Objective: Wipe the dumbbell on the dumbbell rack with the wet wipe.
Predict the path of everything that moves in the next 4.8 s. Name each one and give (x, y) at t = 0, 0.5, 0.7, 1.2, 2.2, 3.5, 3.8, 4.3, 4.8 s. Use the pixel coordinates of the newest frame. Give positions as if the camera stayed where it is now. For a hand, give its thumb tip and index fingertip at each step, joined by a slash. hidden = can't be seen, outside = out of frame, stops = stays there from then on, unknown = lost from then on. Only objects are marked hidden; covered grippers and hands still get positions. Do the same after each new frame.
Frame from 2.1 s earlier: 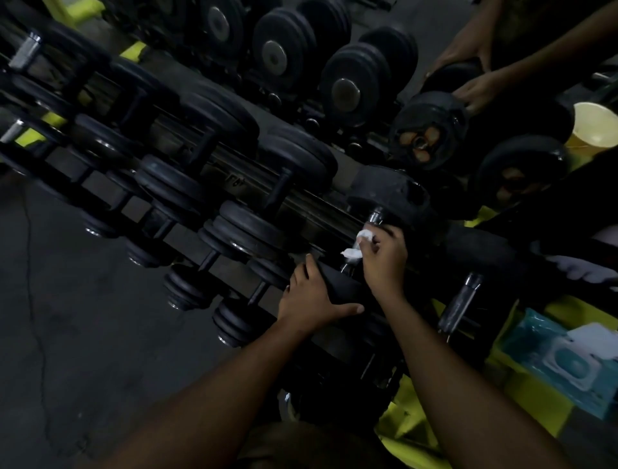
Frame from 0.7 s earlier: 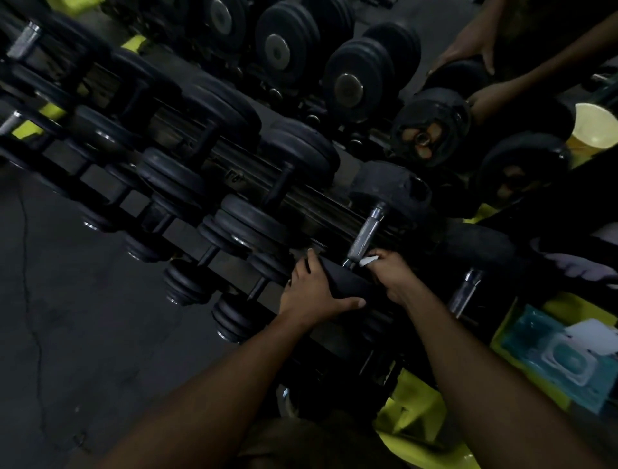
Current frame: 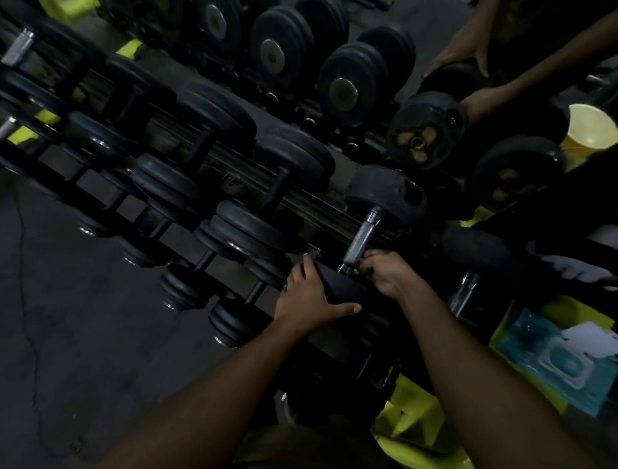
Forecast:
white wet wipe: (373, 244) (380, 229) (369, 231) (344, 264) (254, 199) (276, 193) (284, 190) (275, 214) (268, 188)
left hand: (361, 309)/(305, 251) (362, 309)/(304, 251) (361, 309)/(305, 251) (349, 310)/(303, 255) (256, 229)/(223, 190) stops
right hand: (360, 272)/(357, 257) (377, 236)/(381, 224) (372, 244)/(364, 230) (354, 271)/(339, 265) (263, 209)/(252, 206) (271, 191)/(280, 194) (279, 190)/(278, 184) (269, 218)/(274, 216) (279, 208)/(268, 196)

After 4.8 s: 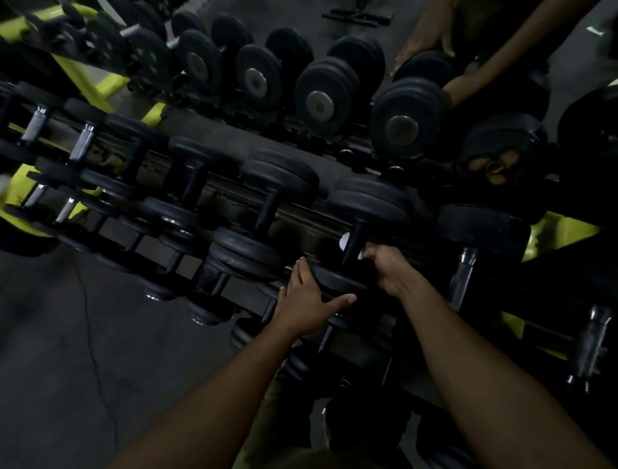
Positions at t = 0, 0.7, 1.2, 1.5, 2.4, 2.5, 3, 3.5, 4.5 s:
white wet wipe: (348, 243) (360, 258) (362, 250) (344, 236) (349, 266) (355, 264) (347, 239) (367, 246) (313, 235)
left hand: (355, 296)/(302, 256) (355, 296)/(302, 255) (353, 297)/(302, 255) (354, 296)/(301, 256) (354, 297)/(302, 256) (354, 296)/(302, 256) (354, 297)/(303, 255) (354, 295)/(303, 255) (288, 264)/(258, 239)
right hand: (363, 262)/(348, 250) (353, 262)/(359, 257) (361, 256)/(359, 251) (351, 241)/(344, 229) (357, 272)/(351, 270) (361, 272)/(359, 273) (362, 260)/(359, 242) (365, 244)/(370, 237) (321, 241)/(316, 220)

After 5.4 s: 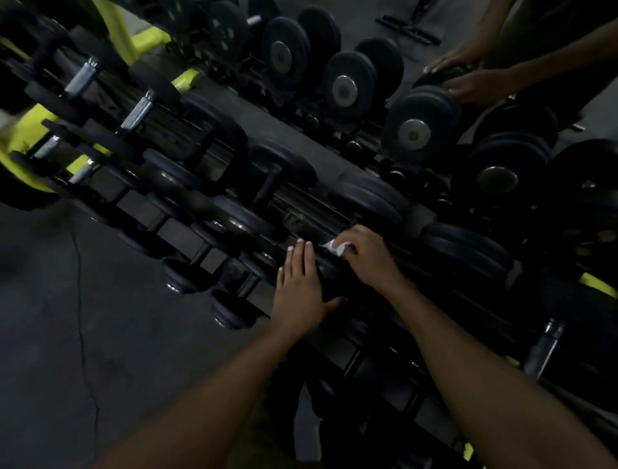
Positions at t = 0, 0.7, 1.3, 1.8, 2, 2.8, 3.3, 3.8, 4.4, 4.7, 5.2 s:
white wet wipe: (336, 248) (334, 247) (347, 234) (352, 222) (350, 229) (360, 233) (355, 248) (340, 258) (360, 239) (340, 233) (359, 238)
right hand: (347, 248)/(335, 248) (340, 251)/(336, 248) (345, 243)/(342, 239) (355, 236)/(351, 216) (351, 243)/(345, 221) (360, 236)/(367, 229) (357, 242)/(355, 251) (339, 261)/(333, 263) (356, 253)/(360, 240) (348, 251)/(343, 242) (358, 240)/(360, 237)

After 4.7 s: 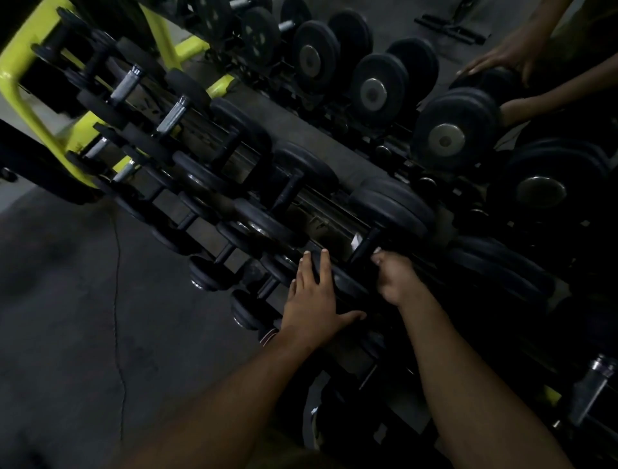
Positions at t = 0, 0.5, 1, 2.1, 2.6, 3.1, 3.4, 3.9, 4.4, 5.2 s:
white wet wipe: (359, 243) (378, 248) (355, 236) (350, 243) (354, 268) (372, 248) (371, 262) (384, 239) (360, 249) (369, 265)
right hand: (367, 261)/(361, 252) (377, 251)/(379, 248) (360, 242)/(362, 233) (360, 252)/(356, 240) (365, 275)/(364, 277) (374, 272)/(368, 254) (370, 275)/(354, 267) (377, 240)/(381, 240) (366, 251)/(361, 244) (365, 270)/(359, 268)

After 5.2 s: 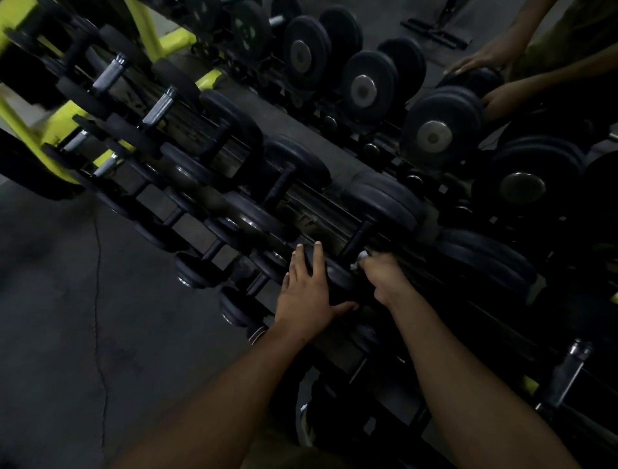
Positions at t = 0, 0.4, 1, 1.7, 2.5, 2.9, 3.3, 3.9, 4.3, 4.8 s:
white wet wipe: (361, 257) (368, 242) (362, 256) (353, 232) (370, 240) (357, 269) (373, 251) (348, 243) (281, 187) (248, 193)
left hand: (356, 303)/(317, 238) (359, 302)/(317, 238) (358, 304)/(318, 239) (357, 304)/(318, 239) (357, 303)/(317, 239) (358, 303)/(318, 238) (358, 304)/(318, 240) (325, 268)/(300, 221) (260, 208)/(234, 171) (254, 209)/(233, 187)
right hand: (357, 263)/(351, 260) (368, 249)/(363, 238) (353, 259)/(360, 255) (356, 240)/(348, 231) (372, 244)/(369, 231) (351, 269)/(351, 266) (371, 245)/(369, 234) (343, 249)/(340, 243) (284, 189)/(277, 176) (255, 199)/(259, 202)

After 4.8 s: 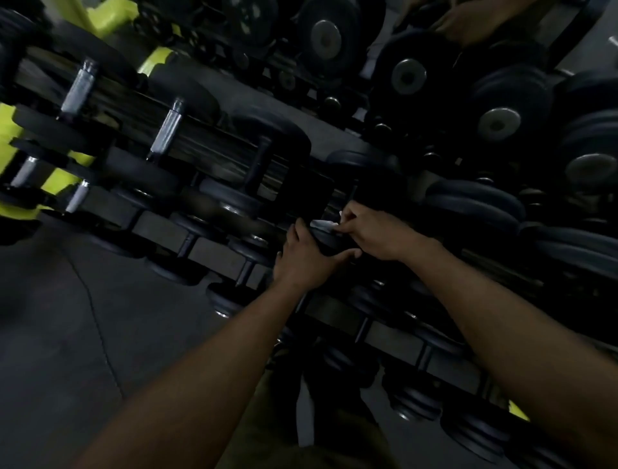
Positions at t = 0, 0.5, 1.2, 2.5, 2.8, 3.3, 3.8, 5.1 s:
white wet wipe: (327, 225) (340, 193) (338, 214) (360, 215) (356, 236) (351, 235) (347, 225) (327, 226)
right hand: (339, 232)/(341, 233) (356, 208)/(349, 197) (345, 219)/(343, 219) (356, 224)/(350, 229) (355, 239)/(354, 239) (350, 238)/(350, 239) (350, 234)/(359, 232) (346, 228)/(333, 230)

